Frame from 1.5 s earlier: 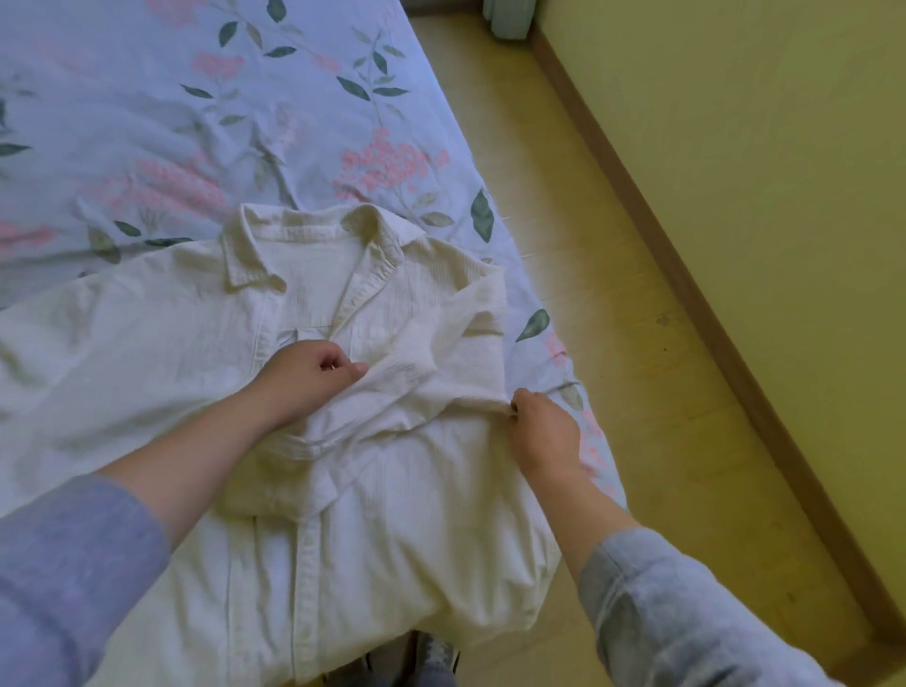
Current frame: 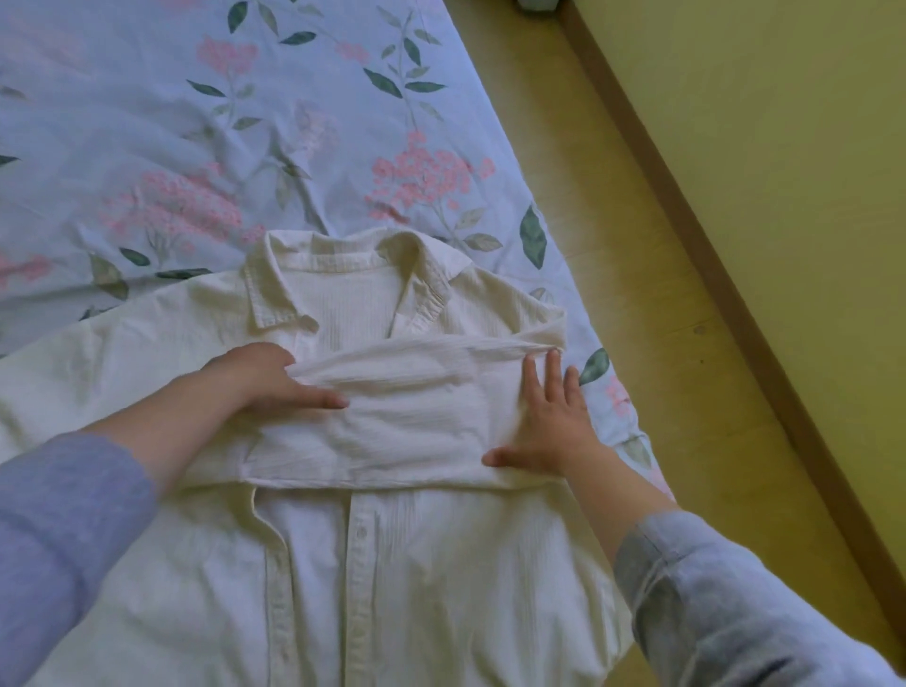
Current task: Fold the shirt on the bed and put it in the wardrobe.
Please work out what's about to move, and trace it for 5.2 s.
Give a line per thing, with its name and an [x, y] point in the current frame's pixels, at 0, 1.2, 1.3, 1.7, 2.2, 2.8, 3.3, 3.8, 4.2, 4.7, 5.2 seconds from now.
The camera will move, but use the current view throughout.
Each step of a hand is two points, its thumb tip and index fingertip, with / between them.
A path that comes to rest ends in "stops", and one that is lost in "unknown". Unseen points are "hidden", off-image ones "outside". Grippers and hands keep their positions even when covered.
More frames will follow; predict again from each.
cream button-up shirt: [347, 489] [331, 513] [334, 514] [317, 521] [261, 531] [136, 555] [27, 577] outside outside [299, 518] [284, 521]
left hand: [351, 393]/[291, 393] [235, 440]/[231, 413] [211, 442]/[206, 431] [86, 486]/[98, 493] outside outside outside outside outside [159, 494]/[159, 489] [53, 548]/[20, 513]
right hand: [482, 459]/[535, 355] [346, 440]/[313, 384] [345, 440]/[326, 399] [266, 438]/[244, 408] [205, 409]/[206, 376] outside outside outside [148, 359]/[141, 353] [363, 414]/[398, 420] [368, 370]/[380, 390]

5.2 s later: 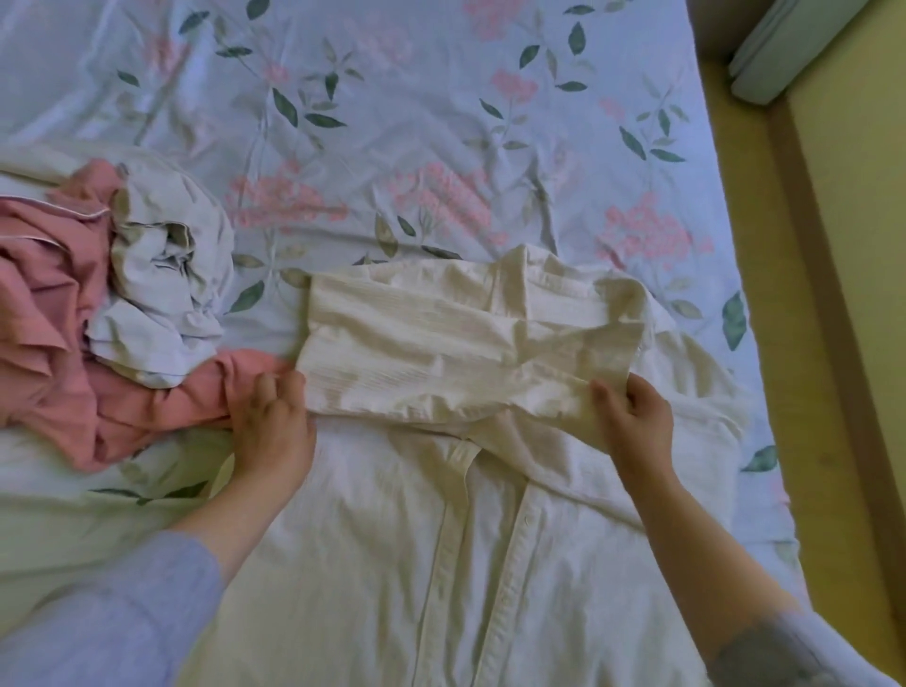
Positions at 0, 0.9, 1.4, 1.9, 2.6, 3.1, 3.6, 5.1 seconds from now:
cream button-up shirt: [488, 482] [498, 463] [502, 455] [498, 456] [530, 371] [541, 373] [544, 455] [494, 515]
left hand: [305, 428]/[293, 393] [481, 354]/[456, 292] [500, 364]/[477, 258] [479, 364]/[469, 289] [489, 200]/[491, 199] [467, 234]/[458, 234] [435, 328]/[419, 326] [415, 510]/[411, 502]
right hand: [597, 387]/[599, 407] [606, 391]/[662, 354] [578, 395]/[654, 312] [595, 396]/[657, 330] [675, 260]/[703, 255] [697, 309]/[729, 310] [717, 432]/[775, 434] [682, 576]/[725, 565]

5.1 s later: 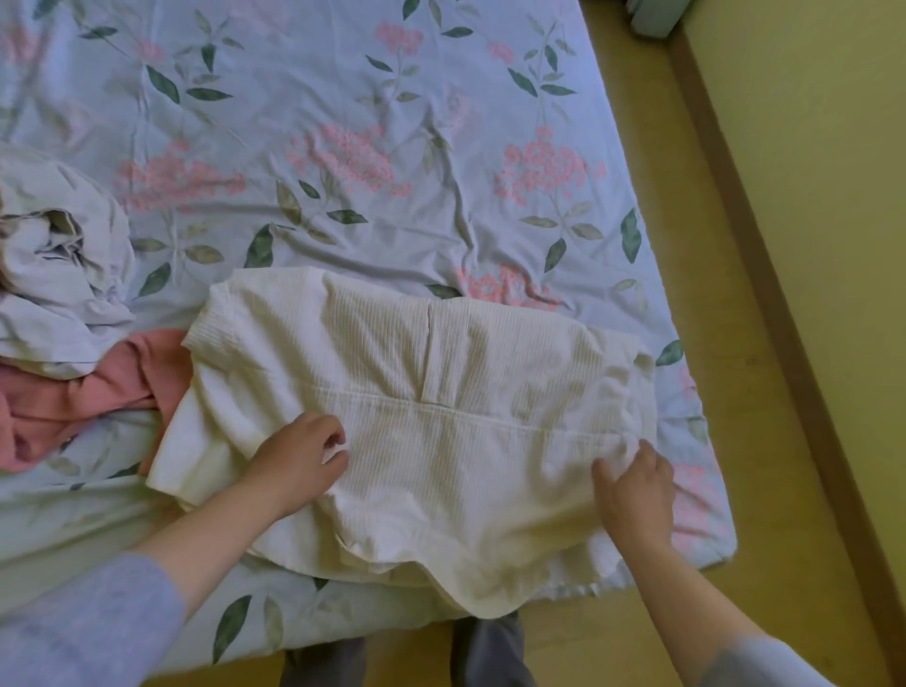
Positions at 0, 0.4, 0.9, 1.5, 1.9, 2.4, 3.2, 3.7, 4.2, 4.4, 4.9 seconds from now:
cream button-up shirt: [425, 439] [429, 440] [437, 438] [410, 432] [404, 419] [405, 424] [531, 463] [577, 460] [561, 462] stops
left hand: [347, 446]/[344, 441] [405, 464]/[405, 437] [253, 428]/[219, 401] [197, 439]/[195, 453] [203, 385]/[189, 413] [234, 333]/[223, 352] [520, 368]/[526, 325] [684, 416]/[685, 391] [591, 417]/[605, 414] [530, 401]/[527, 369] [543, 360]/[535, 319]
right hand: [598, 461]/[637, 445] [631, 484]/[633, 504] [448, 422]/[451, 391] [378, 399]/[376, 374] [283, 400]/[305, 337] [375, 374]/[412, 344] [592, 432]/[586, 417] [725, 449]/[705, 440] [679, 438]/[675, 432] [641, 424]/[647, 427] [638, 381]/[652, 346]

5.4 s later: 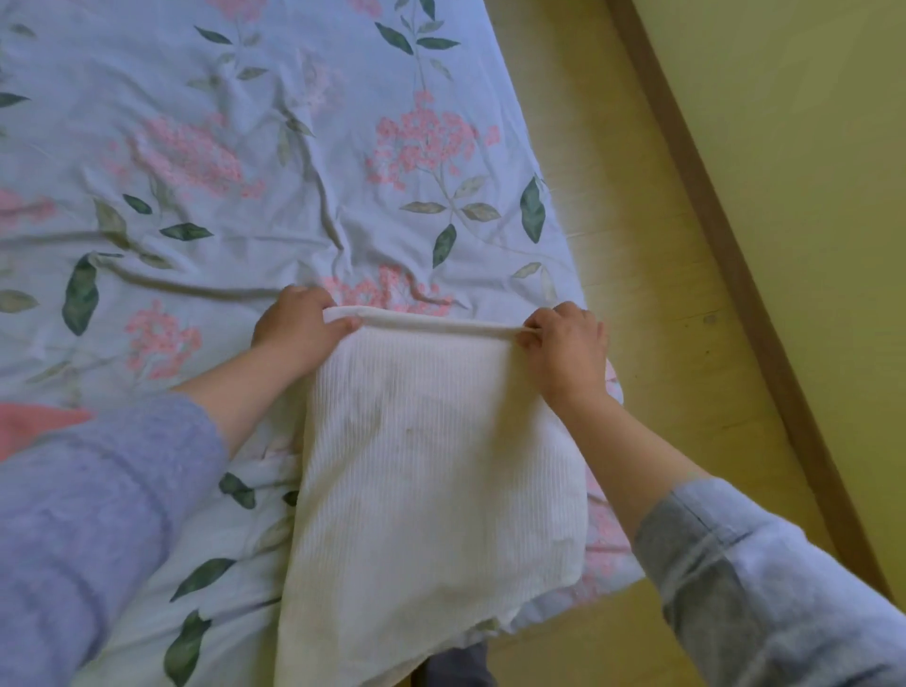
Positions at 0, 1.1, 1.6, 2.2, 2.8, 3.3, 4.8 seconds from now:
cream button-up shirt: [432, 475] [436, 466] outside [421, 399] [416, 404] [424, 410] hidden
left hand: [358, 315]/[334, 314] [331, 476]/[278, 412] [189, 591]/[184, 518] [348, 331]/[279, 259] [368, 407]/[280, 311] [356, 397]/[315, 368] unknown
right hand: [532, 332]/[533, 321] [548, 491]/[557, 471] [635, 628]/[619, 562] [533, 361]/[539, 359] [438, 408]/[484, 341] [477, 390]/[509, 379] unknown

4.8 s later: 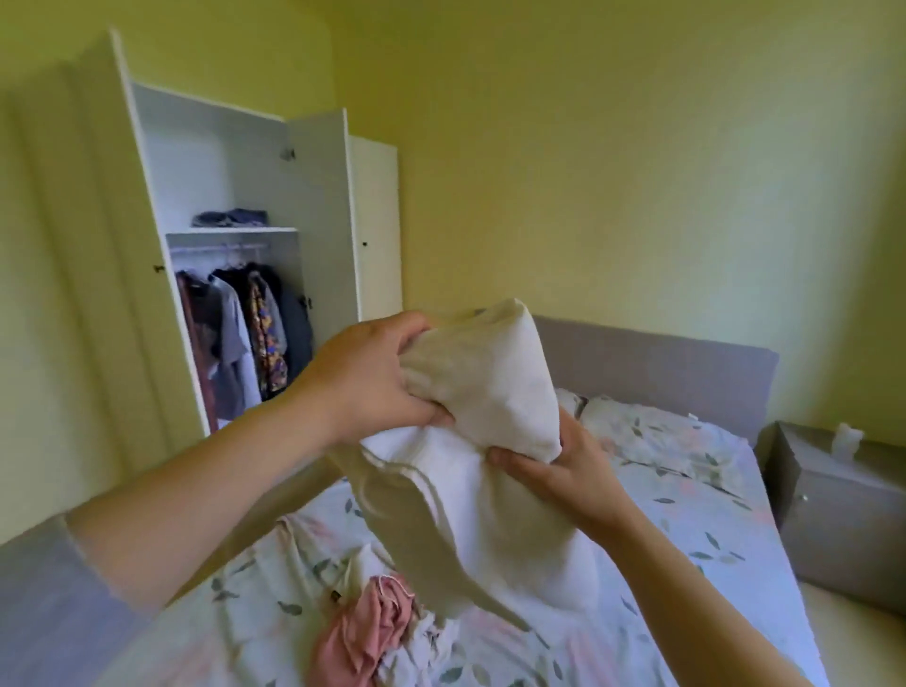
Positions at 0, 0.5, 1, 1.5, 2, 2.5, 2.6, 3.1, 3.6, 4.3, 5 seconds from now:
cream button-up shirt: [474, 460] [97, 353] outside outside outside [28, 274] [44, 273] [107, 275] [164, 281] [264, 270] [313, 260]
left hand: [457, 429]/[441, 366] [46, 298]/[11, 229] outside outside outside outside [9, 239]/[21, 243] [75, 254]/[104, 250] [154, 254]/[172, 253] [252, 246]/[264, 250] [300, 241]/[304, 244]
right hand: [495, 456]/[502, 410] [110, 308]/[139, 298] outside/[22, 247] outside outside [51, 250]/[55, 253] [63, 249]/[66, 249] [127, 256]/[132, 258] [184, 255]/[188, 258] [277, 248]/[284, 251] [324, 243]/[328, 244]

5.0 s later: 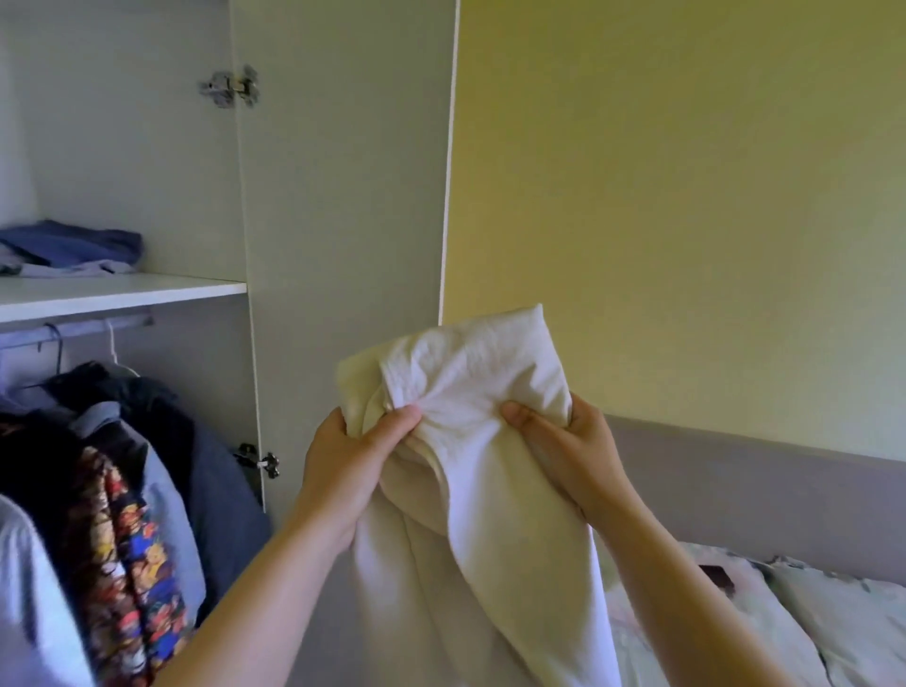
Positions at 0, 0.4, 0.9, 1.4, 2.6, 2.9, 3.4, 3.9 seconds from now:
cream button-up shirt: [474, 489] [279, 403] [153, 338] [80, 303] [12, 305] [15, 308] [22, 305] [34, 300]
left hand: [420, 408]/[402, 404] [223, 341]/[219, 342] [92, 256]/[76, 261] outside [44, 287]/[45, 233] outside/[18, 276] outside/[14, 273] [21, 355]/[16, 268]
right hand: [508, 405]/[514, 407] [306, 332]/[316, 342] [179, 266]/[180, 272] [85, 206]/[82, 213] [72, 383]/[17, 281] [84, 392]/[33, 291] [84, 381]/[45, 307] [99, 339]/[65, 310]

